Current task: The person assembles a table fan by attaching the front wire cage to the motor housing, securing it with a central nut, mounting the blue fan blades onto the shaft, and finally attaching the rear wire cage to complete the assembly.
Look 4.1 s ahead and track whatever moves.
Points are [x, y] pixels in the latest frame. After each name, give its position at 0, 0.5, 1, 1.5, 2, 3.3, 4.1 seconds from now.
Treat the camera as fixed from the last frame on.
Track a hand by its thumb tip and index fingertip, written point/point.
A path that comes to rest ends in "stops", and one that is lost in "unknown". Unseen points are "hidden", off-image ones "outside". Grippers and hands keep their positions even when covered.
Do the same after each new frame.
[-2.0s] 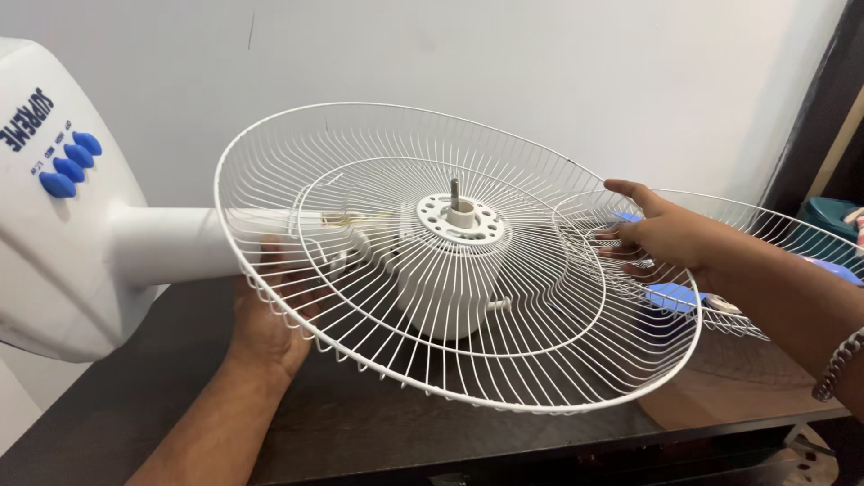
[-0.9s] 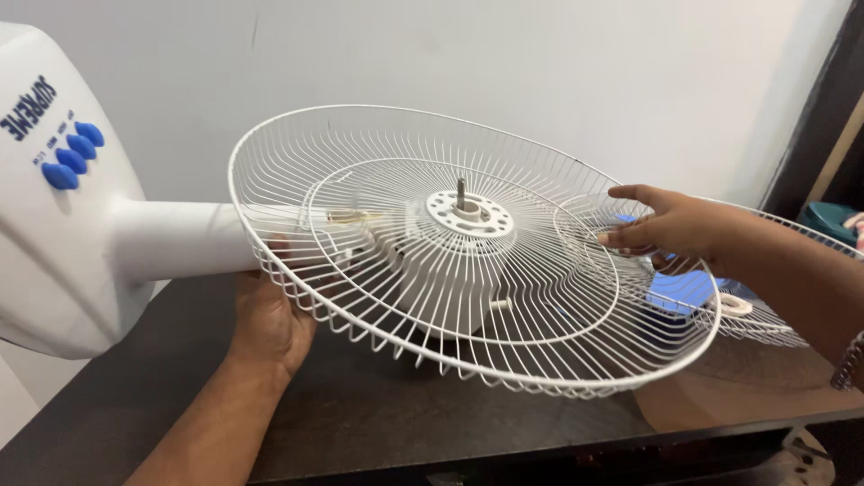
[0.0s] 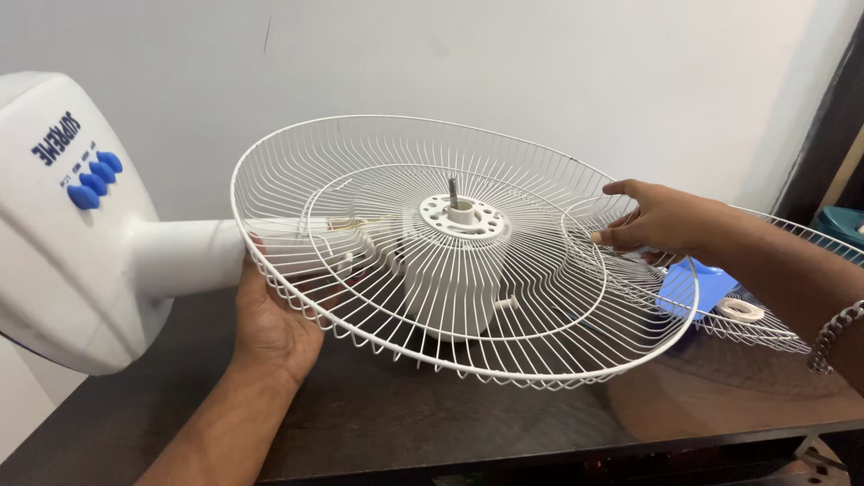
left hand: [253, 240]/[303, 229] [245, 233]/[306, 222] [255, 237]/[308, 233] [270, 237]/[302, 228] [273, 233]/[303, 229] [278, 238]/[313, 228] [278, 240]/[317, 231]
right hand: [588, 239]/[609, 193] [600, 232]/[624, 206] [685, 285]/[651, 268] [649, 351]/[577, 270] [643, 356]/[565, 309] [611, 406]/[533, 351] [554, 403]/[487, 348]

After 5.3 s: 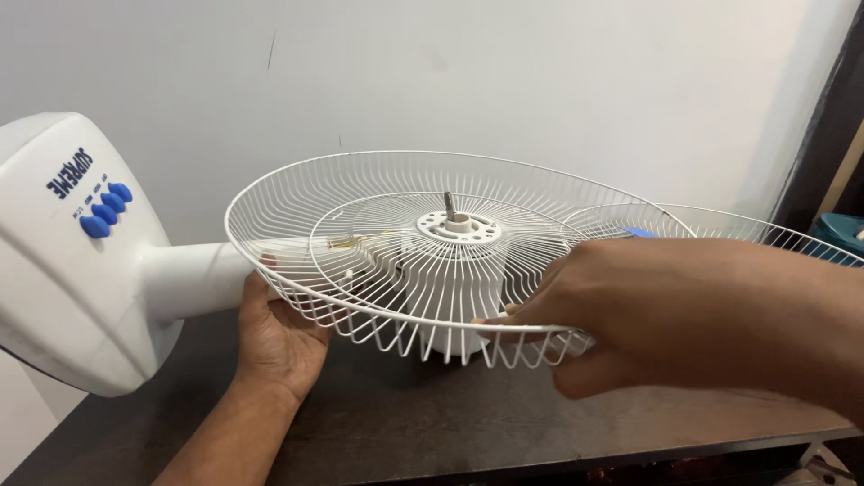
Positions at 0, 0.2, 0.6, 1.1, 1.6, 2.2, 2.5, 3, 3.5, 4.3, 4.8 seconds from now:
white table fan body with blue buttons: [209, 278] [206, 279] [212, 276] [213, 276] [220, 279] [218, 277] [243, 298] stops
white wire cage with perforated hub: [458, 247] [454, 251] [463, 252] [462, 250] [467, 248] [471, 244] [467, 237] [476, 234] stops
left hand: [263, 252]/[307, 247] [261, 251]/[308, 244] [271, 260]/[309, 248] [267, 255]/[307, 246] [277, 260]/[311, 253] [239, 249]/[318, 311] [224, 286]/[177, 352] [441, 242]/[431, 191] [442, 248]/[433, 201] stops
right hand: [608, 371]/[595, 353] [584, 390]/[497, 346] [606, 392]/[518, 348] [603, 386]/[520, 353] [602, 382]/[612, 359] [605, 379]/[592, 354] [623, 354]/[517, 337] [616, 362]/[519, 345] [519, 269]/[498, 244] [470, 205]/[461, 200] [466, 198]/[456, 194]

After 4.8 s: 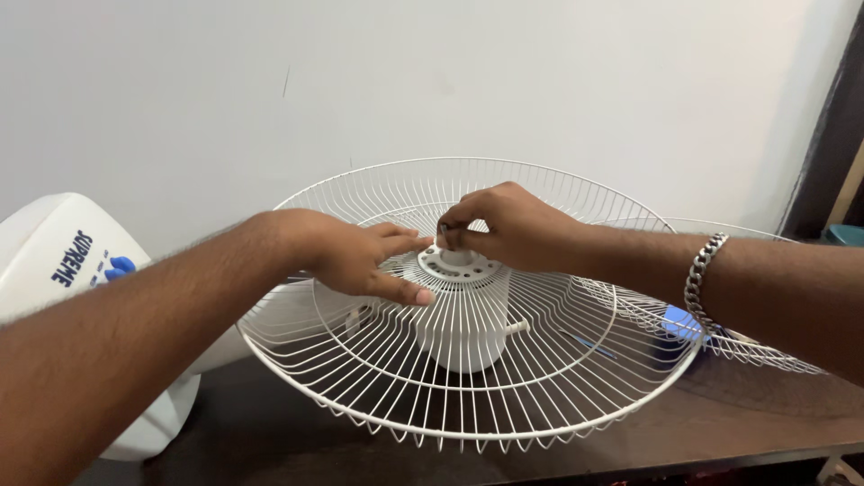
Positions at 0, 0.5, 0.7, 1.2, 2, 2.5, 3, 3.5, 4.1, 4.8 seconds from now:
white plastic ring nut: [748, 349] [748, 349] [748, 349] [748, 349] [748, 349] [750, 341] [798, 303] [520, 204] [460, 260] [460, 253]
left hand: [423, 298]/[418, 240] [434, 280]/[422, 244] [436, 278]/[423, 237] [444, 277]/[440, 222] [441, 270]/[450, 239] [441, 268]/[445, 242] [442, 267]/[435, 234] [446, 273]/[426, 207] [447, 256]/[432, 212] [446, 247]/[431, 241]
right hand: [450, 242]/[441, 235] [444, 244]/[434, 236] [448, 233]/[432, 230] [458, 236]/[442, 232] [719, 242]/[723, 246] [734, 345]/[745, 330] [768, 274]/[771, 290] [508, 161]/[499, 171] [455, 218]/[451, 213] [462, 248]/[458, 222]

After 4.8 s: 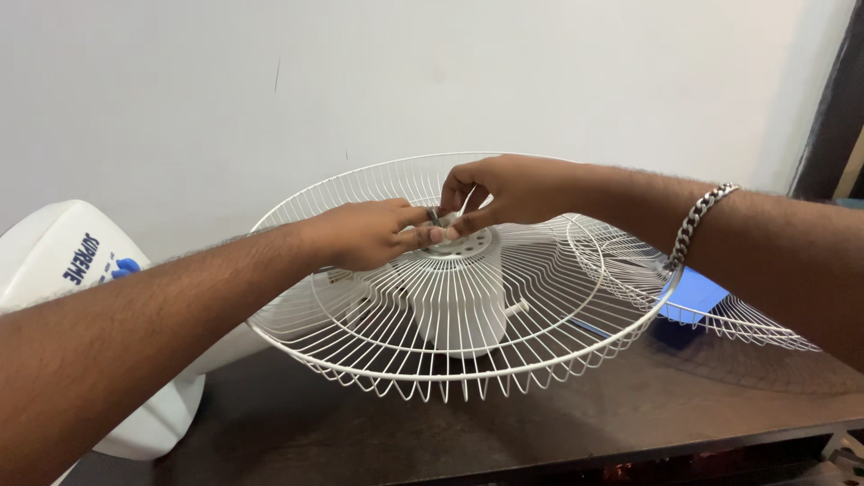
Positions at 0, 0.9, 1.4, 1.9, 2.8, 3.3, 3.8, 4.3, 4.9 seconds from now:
left hand: [439, 234]/[426, 233] [448, 242]/[439, 220] [449, 248]/[439, 219] [459, 261]/[421, 219] [463, 266]/[431, 208] [462, 269]/[420, 202] [465, 270]/[421, 193] [466, 263]/[422, 200] [465, 263]/[423, 200]
right hand: [454, 233]/[450, 211] [459, 230]/[456, 216] [466, 232]/[463, 221] [469, 228]/[461, 205] [457, 244]/[457, 216] [453, 218]/[477, 193] [459, 232]/[457, 197] [459, 240]/[443, 195] [475, 225]/[462, 206]

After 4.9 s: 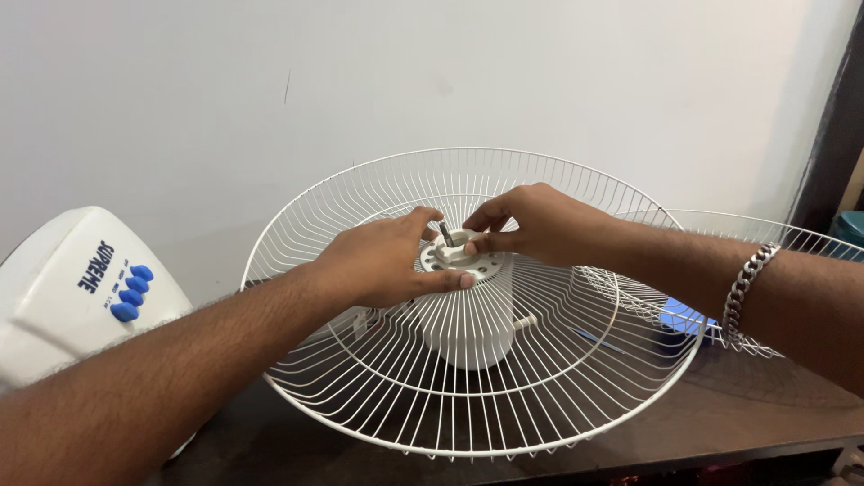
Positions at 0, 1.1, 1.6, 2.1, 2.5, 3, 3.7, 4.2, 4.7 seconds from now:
left hand: [470, 286]/[429, 221] [475, 291]/[431, 220] [473, 294]/[431, 219] [472, 292]/[430, 210] stops
right hand: [480, 248]/[468, 227] [460, 269]/[460, 228] [461, 257]/[465, 228] [471, 262]/[447, 227] [455, 268]/[475, 236] [472, 259]/[462, 234] [453, 261]/[461, 230] [474, 264]/[451, 221] [477, 260]/[449, 223]

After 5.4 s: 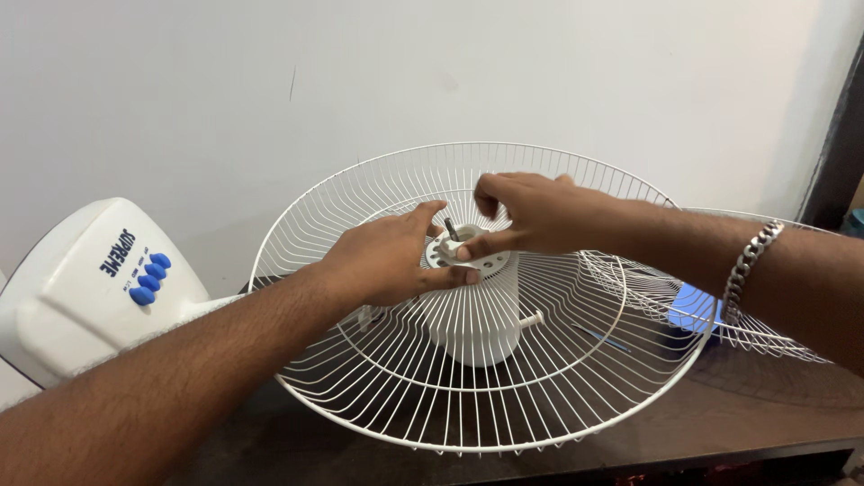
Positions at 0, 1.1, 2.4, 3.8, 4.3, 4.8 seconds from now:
right hand: [467, 256]/[483, 215] [452, 248]/[453, 196] [472, 261]/[469, 228] [467, 230]/[491, 205] [471, 261]/[445, 204] [482, 256]/[471, 217]

